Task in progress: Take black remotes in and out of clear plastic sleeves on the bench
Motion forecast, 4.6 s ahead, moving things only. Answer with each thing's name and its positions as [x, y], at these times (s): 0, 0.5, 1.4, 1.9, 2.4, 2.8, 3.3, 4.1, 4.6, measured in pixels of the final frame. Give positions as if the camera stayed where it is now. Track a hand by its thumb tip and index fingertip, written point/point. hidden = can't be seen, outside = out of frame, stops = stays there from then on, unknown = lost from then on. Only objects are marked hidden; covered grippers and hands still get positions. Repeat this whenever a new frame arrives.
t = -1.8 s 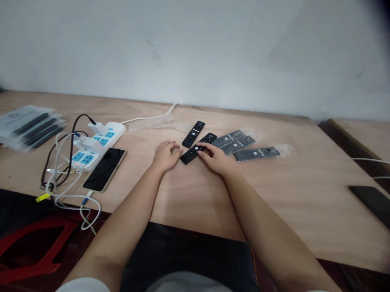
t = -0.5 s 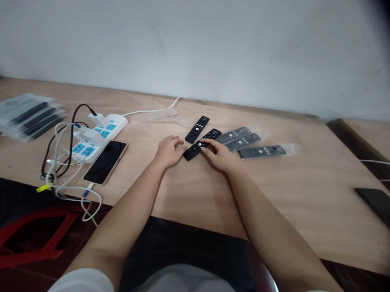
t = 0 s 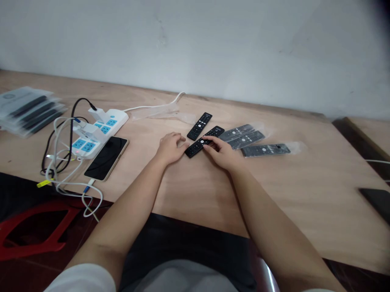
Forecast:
black remote control: [205, 140] [205, 140] [205, 140] [205, 140] [204, 141] [198, 143] [197, 139] [193, 136] [192, 135]
left hand: [188, 143]/[186, 141] [188, 143]/[186, 141] [189, 143]/[186, 142] [188, 143]/[186, 141] [194, 145]/[191, 139] [197, 154]/[197, 143] [192, 150]/[193, 136] [188, 135]/[182, 132] [179, 128]/[179, 131]
right hand: [204, 145]/[202, 139] [205, 145]/[202, 139] [204, 145]/[202, 139] [204, 145]/[202, 139] [203, 147]/[201, 139] [203, 148]/[205, 130] [206, 147]/[213, 125] [210, 141]/[209, 135] [211, 139]/[211, 133]

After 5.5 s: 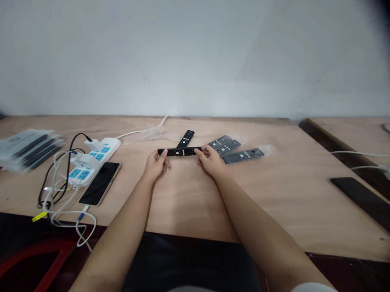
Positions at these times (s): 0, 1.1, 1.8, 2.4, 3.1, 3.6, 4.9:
black remote control: [180, 152] [191, 149] [187, 155] [185, 159] [185, 160] [183, 159] [183, 157]
left hand: [168, 149]/[168, 153] [167, 152]/[168, 153] [173, 156]/[172, 153] [169, 155]/[169, 156] [168, 156]/[168, 155] [164, 150]/[163, 148] [149, 143]/[147, 141]
right hand: [195, 149]/[200, 154] [208, 141]/[207, 148] [201, 145]/[201, 151] [193, 154]/[193, 154] [192, 158]/[192, 154] stops

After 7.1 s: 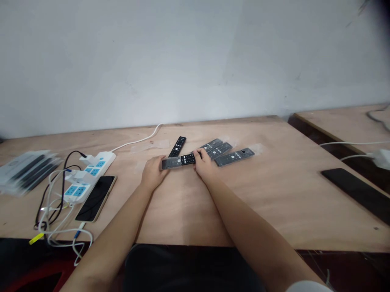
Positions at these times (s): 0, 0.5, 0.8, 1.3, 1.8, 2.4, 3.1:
black remote control: [179, 161] [179, 165] [178, 162] [175, 161] [176, 162] [176, 163] [166, 155]
clear plastic sleeve: [168, 163] [174, 166] [176, 163] [176, 161] [176, 162] [177, 163] [169, 152]
right hand: [193, 151]/[192, 154] [181, 163]/[185, 157] [187, 157]/[190, 153] [184, 159]/[188, 157] [188, 154]/[192, 157] [192, 153]/[196, 156] [187, 157]/[188, 149]

